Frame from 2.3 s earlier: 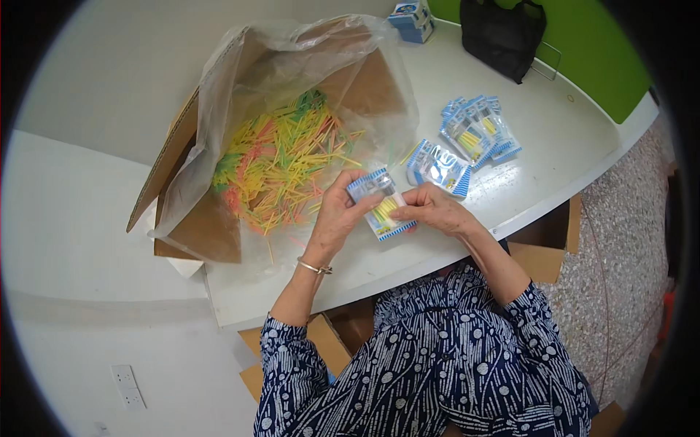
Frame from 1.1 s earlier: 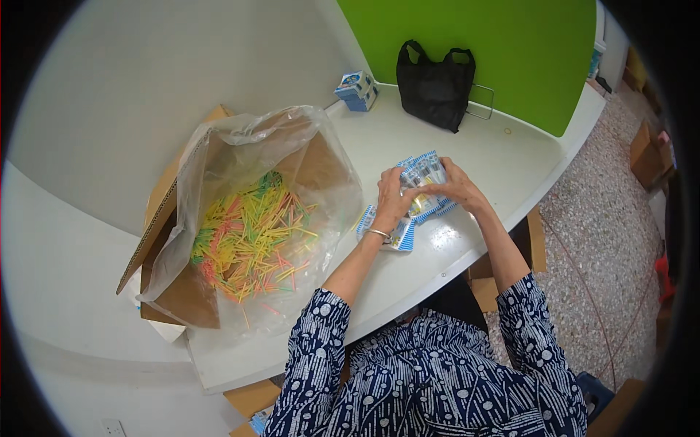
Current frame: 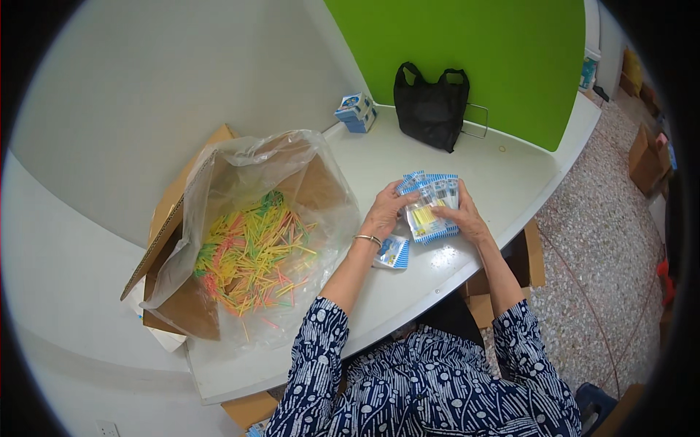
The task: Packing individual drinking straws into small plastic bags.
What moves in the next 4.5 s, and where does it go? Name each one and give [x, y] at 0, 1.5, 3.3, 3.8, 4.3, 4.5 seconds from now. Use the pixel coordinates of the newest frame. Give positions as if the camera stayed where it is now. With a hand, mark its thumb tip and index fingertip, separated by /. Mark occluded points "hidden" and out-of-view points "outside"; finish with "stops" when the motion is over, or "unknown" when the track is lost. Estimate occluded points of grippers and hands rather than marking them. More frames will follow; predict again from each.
blue-edged packet of yellow straws: [428, 215] [441, 257] [284, 415] [283, 412] [293, 414] [293, 414]
stack of filled straw packets: [430, 202] [449, 239] [254, 431] [242, 424] [278, 419] [278, 419]
small blue-edged plastic bag: [392, 251] [392, 251] [392, 251] [392, 251] [392, 251] [404, 232]
left hand: [418, 195]/[408, 177] [440, 225]/[446, 213] [286, 412]/[267, 412] [289, 407]/[265, 407] [272, 415]/[248, 418] [255, 396]/[237, 394]
right hand: [434, 209]/[441, 181] [442, 271]/[446, 226] unknown

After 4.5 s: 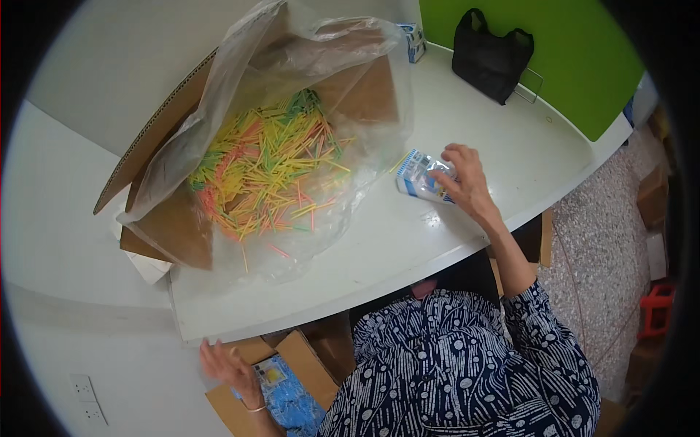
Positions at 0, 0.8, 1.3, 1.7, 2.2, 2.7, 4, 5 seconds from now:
small blue-edged plastic bag: [428, 177] [389, 205] [370, 223] [359, 235] [352, 244] [344, 245] [343, 243] [318, 174]
bunch of orange straws: hidden hidden hidden hidden hidden hidden [250, 212] [290, 195]
left hand: [234, 349]/[215, 344] [387, 201]/[372, 184] [358, 219]/[355, 213] [345, 225]/[344, 219] [326, 230]/[328, 225] [252, 233]/[244, 207] [258, 203]/[257, 203] [272, 178]/[280, 176]
right hand: [436, 173]/[444, 157] [406, 212]/[403, 199] [382, 224]/[385, 216] [367, 229]/[369, 225] [354, 235]/[358, 236] [353, 238]/[358, 239] [353, 237]/[359, 237] [321, 179]/[313, 186]

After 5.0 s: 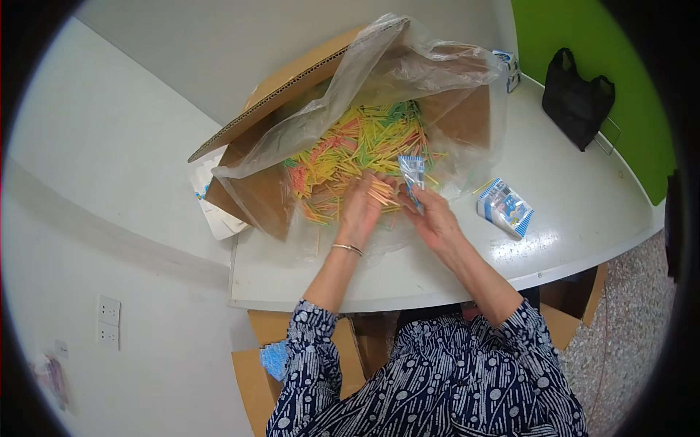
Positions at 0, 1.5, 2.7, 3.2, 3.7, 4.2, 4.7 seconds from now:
small blue-edged plastic bag: [413, 180] [415, 203] [457, 201] [449, 214] [435, 234] [441, 235] [443, 245]
bunch of orange straws: [380, 191] [365, 182] hidden [391, 201] [383, 202] [396, 204] [399, 213]
left hand: [367, 171]/[374, 171] [358, 163]/[363, 163] [377, 181]/[381, 189] [378, 190]/[385, 194] [356, 177]/[376, 183] [371, 181]/[388, 187] [382, 192]/[396, 194]
right hand: [414, 185]/[405, 188] [423, 204]/[419, 209] [459, 201]/[451, 200] [457, 221]/[455, 220] [446, 228]/[441, 235] [451, 231]/[445, 233] [453, 238]/[448, 239]

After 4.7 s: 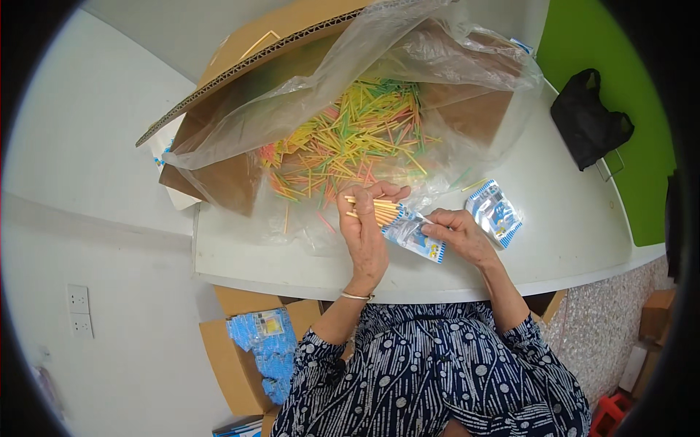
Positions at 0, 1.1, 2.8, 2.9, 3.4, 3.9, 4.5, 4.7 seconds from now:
small blue-edged plastic bag: [415, 234] [403, 219] [436, 227] [434, 230] [429, 240] [397, 257] stops
bunch of orange straws: [377, 211] [404, 221] [436, 229] [434, 231] [428, 242] [400, 261] [395, 258] [395, 258]
left hand: [362, 191]/[375, 190] [404, 202]/[400, 179] [373, 211]/[381, 200] [375, 197]/[377, 183] [417, 210]/[421, 202] [394, 245]/[395, 236] [303, 140]/[306, 128] [297, 134]/[305, 121]
right hand: [425, 229]/[419, 227] [415, 222]/[404, 216] [434, 233]/[429, 244] [433, 235]/[429, 245] [423, 248]/[425, 258] [465, 231]/[471, 211] [500, 211]/[504, 207] [503, 210]/[508, 203]

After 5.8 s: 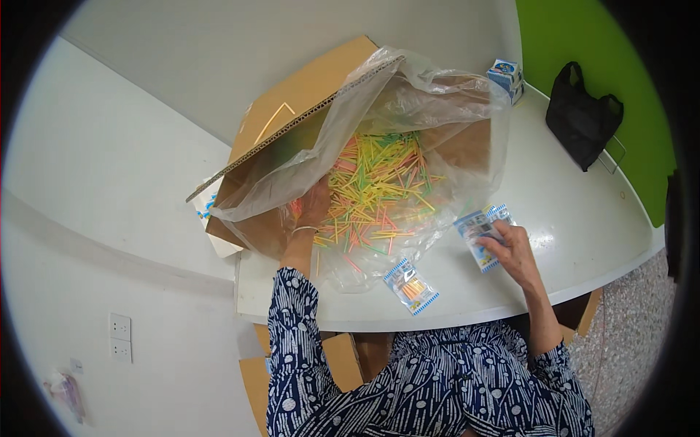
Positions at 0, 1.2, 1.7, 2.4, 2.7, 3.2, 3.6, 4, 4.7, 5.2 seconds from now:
small blue-edged plastic bag: [480, 239] [421, 217] [424, 232] [427, 241] [427, 242] [428, 243] [436, 232] [436, 228] [428, 234] [423, 239]
bunch of yellow straws: hidden [387, 225] [382, 205] [386, 206] [395, 212] [412, 225] [422, 210] [421, 207] [414, 217] [411, 226]
few orange and yellow straws: hidden hidden hidden hidden hidden hidden hidden hidden [385, 206] [401, 216]
left hand: [323, 184]/[325, 176] [391, 214]/[399, 212] [382, 190]/[395, 194] [381, 190]/[395, 192] [398, 199]/[412, 205] [391, 222]/[398, 210] [363, 221]/[365, 209] [361, 221]/[362, 211] [367, 202]/[364, 207] [388, 206]/[386, 212]
right hand: [483, 240]/[493, 243] [425, 220]/[420, 219] [428, 232]/[425, 233] [426, 237]/[424, 247] [427, 238]/[420, 244] [432, 237]/[425, 240] [439, 227]/[431, 226] [437, 224]/[429, 224] [430, 227]/[422, 231] [425, 234]/[416, 234]

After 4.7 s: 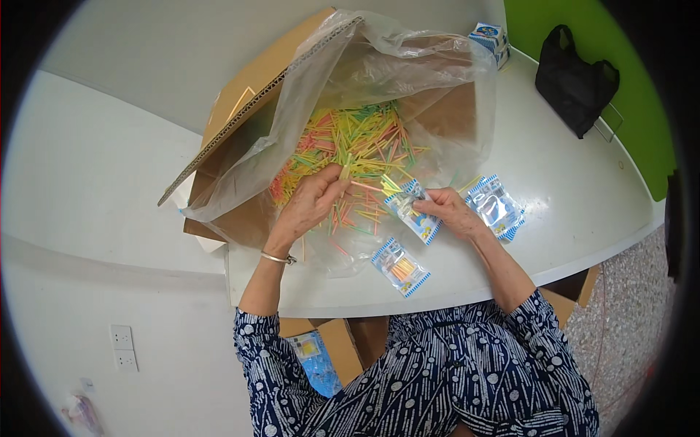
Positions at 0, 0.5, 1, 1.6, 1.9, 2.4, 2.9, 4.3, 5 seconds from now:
small blue-edged plastic bag: [415, 211] [409, 217] [410, 219] [407, 221] [410, 224] [427, 192] [421, 198] [414, 211] [404, 215]
bunch of yellow straws: [398, 193] [395, 204] [397, 207] [403, 220] [410, 227] [427, 199] [423, 207] [416, 216] [409, 220]
few orange and yellow straws: [364, 185] [382, 195] [384, 201] [387, 206] hidden hidden hidden hidden hidden
left hand: [345, 182]/[343, 188] [367, 185]/[367, 191] [361, 202]/[364, 192] [360, 206]/[371, 193] [373, 212]/[386, 196] [382, 236]/[389, 228] [369, 237]/[375, 227] [406, 199]/[405, 186] [407, 209]/[398, 186]
right hand: [415, 204]/[408, 207] [411, 211]/[402, 212] [411, 214]/[400, 213] [409, 219]/[399, 216] [408, 219]/[398, 219] [431, 186]/[419, 188] [425, 192]/[415, 194] [418, 204]/[407, 206] [406, 229]/[406, 233]

